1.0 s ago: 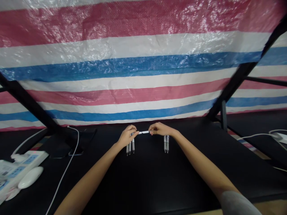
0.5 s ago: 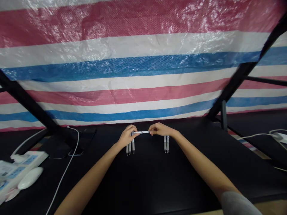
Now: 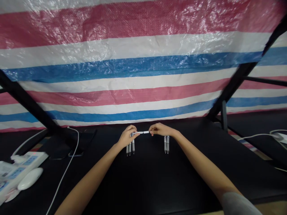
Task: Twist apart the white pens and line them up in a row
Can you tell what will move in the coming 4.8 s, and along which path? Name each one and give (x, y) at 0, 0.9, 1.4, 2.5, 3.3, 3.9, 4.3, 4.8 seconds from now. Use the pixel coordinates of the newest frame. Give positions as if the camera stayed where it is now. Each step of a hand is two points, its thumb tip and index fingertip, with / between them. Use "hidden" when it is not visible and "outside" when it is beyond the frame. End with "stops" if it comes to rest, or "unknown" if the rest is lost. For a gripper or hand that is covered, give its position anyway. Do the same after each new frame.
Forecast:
white pen with grey grip: (144, 132) (144, 133) (143, 132) (143, 130) (138, 129) (138, 130) (139, 130) (142, 130)
left hand: (139, 133)/(138, 133) (138, 130)/(135, 137) (135, 128)/(136, 136) (136, 129)/(136, 133) (129, 126)/(131, 130) (130, 126)/(131, 130) (131, 127)/(132, 130) (134, 128)/(134, 133)
right hand: (150, 132)/(150, 134) (150, 135)/(149, 134) (150, 134)/(148, 133) (150, 133)/(149, 131) (153, 132)/(153, 129) (152, 131)/(151, 131) (152, 131)/(151, 131) (150, 132)/(149, 132)

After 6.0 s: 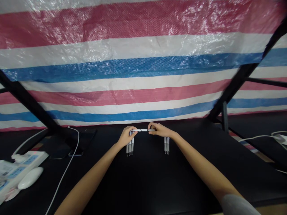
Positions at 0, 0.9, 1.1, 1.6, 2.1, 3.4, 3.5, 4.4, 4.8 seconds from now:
white pen with grey grip: (143, 130) (143, 131) (142, 130) (142, 130) (142, 131) (134, 132) (134, 133) (130, 135) (129, 134)
left hand: (137, 131)/(137, 130) (136, 131)/(137, 130) (136, 132)/(137, 130) (136, 132)/(137, 131) (136, 132)/(137, 131) (129, 125)/(129, 119) stops
right hand: (149, 133)/(149, 130) (149, 130)/(150, 134) (149, 133)/(149, 131) (149, 132)/(150, 132) (149, 131)/(150, 134) (148, 128)/(149, 131) (151, 124)/(152, 128) (166, 116)/(165, 121) (167, 117)/(166, 122)

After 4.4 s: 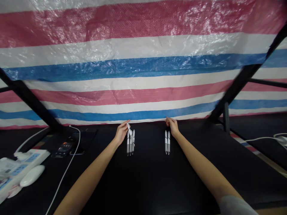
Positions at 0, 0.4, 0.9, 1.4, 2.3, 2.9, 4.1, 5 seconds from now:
white pen with grey grip: (131, 134) (130, 134) (131, 134) (130, 139) (128, 141) (128, 140) (126, 132) (126, 132)
white pen with grey grip: (166, 143) (166, 143) (166, 143) (166, 143) (164, 142) (164, 139) (149, 141) (148, 139)
left hand: (128, 125)/(130, 120) (128, 124)/(129, 119) (128, 125)/(129, 121) (129, 128)/(130, 123) (127, 129)/(129, 127) (129, 133)/(128, 128) (139, 141)/(142, 138) (134, 137)/(137, 142)
right hand: (167, 117)/(166, 122) (168, 117)/(167, 122) (167, 117)/(169, 124) (171, 130)/(173, 137) (162, 139)/(168, 143) (163, 137)/(166, 142) (158, 141)/(153, 140) (156, 141)/(155, 140)

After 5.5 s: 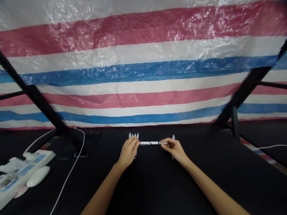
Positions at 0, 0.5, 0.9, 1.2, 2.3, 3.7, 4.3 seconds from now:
white pen with grey grip: (153, 143) (154, 142) (153, 143) (154, 142) (153, 142) (146, 140) (152, 142)
left hand: (138, 141)/(140, 145) (140, 143)/(142, 143) (139, 142)/(140, 145) (139, 142)/(141, 144) (139, 143)/(141, 145) (131, 136)/(130, 144) (139, 140)/(140, 145)

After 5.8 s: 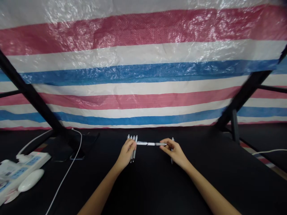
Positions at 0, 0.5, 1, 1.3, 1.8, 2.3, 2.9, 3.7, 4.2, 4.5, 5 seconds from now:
white pen with grey grip: (150, 144) (150, 144) (150, 144) (150, 145) (151, 146) (151, 147) (150, 145) (146, 148) (123, 154) (124, 156) (121, 154)
left hand: (136, 141)/(135, 150) (135, 141)/(136, 149) (135, 141)/(135, 149) (136, 142)/(136, 148) (137, 143)/(137, 150) (137, 143)/(137, 149) (136, 142)/(137, 148) (135, 138)/(139, 140) (116, 136)/(116, 144) (121, 137)/(118, 143) (119, 137)/(117, 143)
right hand: (160, 146)/(160, 143) (161, 144)/(160, 150) (160, 147)/(161, 143) (163, 141)/(162, 150) (163, 142)/(160, 147) (162, 143)/(165, 155) (161, 145)/(161, 149) (154, 150)/(155, 155) (173, 135)/(169, 138) (180, 132)/(178, 136) (179, 134)/(177, 137)

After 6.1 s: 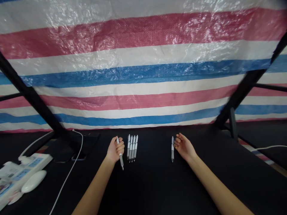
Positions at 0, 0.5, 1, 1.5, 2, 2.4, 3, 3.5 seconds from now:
white pen with grey grip: (120, 153) (120, 153) (120, 153) (121, 150) (120, 147) (125, 147) (125, 146) (126, 140)
white pen with grey grip: (173, 149) (173, 149) (173, 149) (173, 149) (173, 149) (172, 149) (168, 144) (154, 145)
left hand: (119, 137)/(118, 141) (119, 137)/(118, 140) (118, 137)/(117, 140) (118, 137)/(120, 136) (122, 142)/(119, 135) (125, 146)/(124, 135) (128, 144)/(127, 135) (140, 151)/(141, 141)
right hand: (177, 133)/(177, 135) (178, 133)/(178, 136) (177, 133)/(178, 136) (177, 133)/(177, 136) (175, 133)/(174, 137) (169, 145)/(178, 152) (168, 144)/(172, 150) (160, 148)/(159, 148)

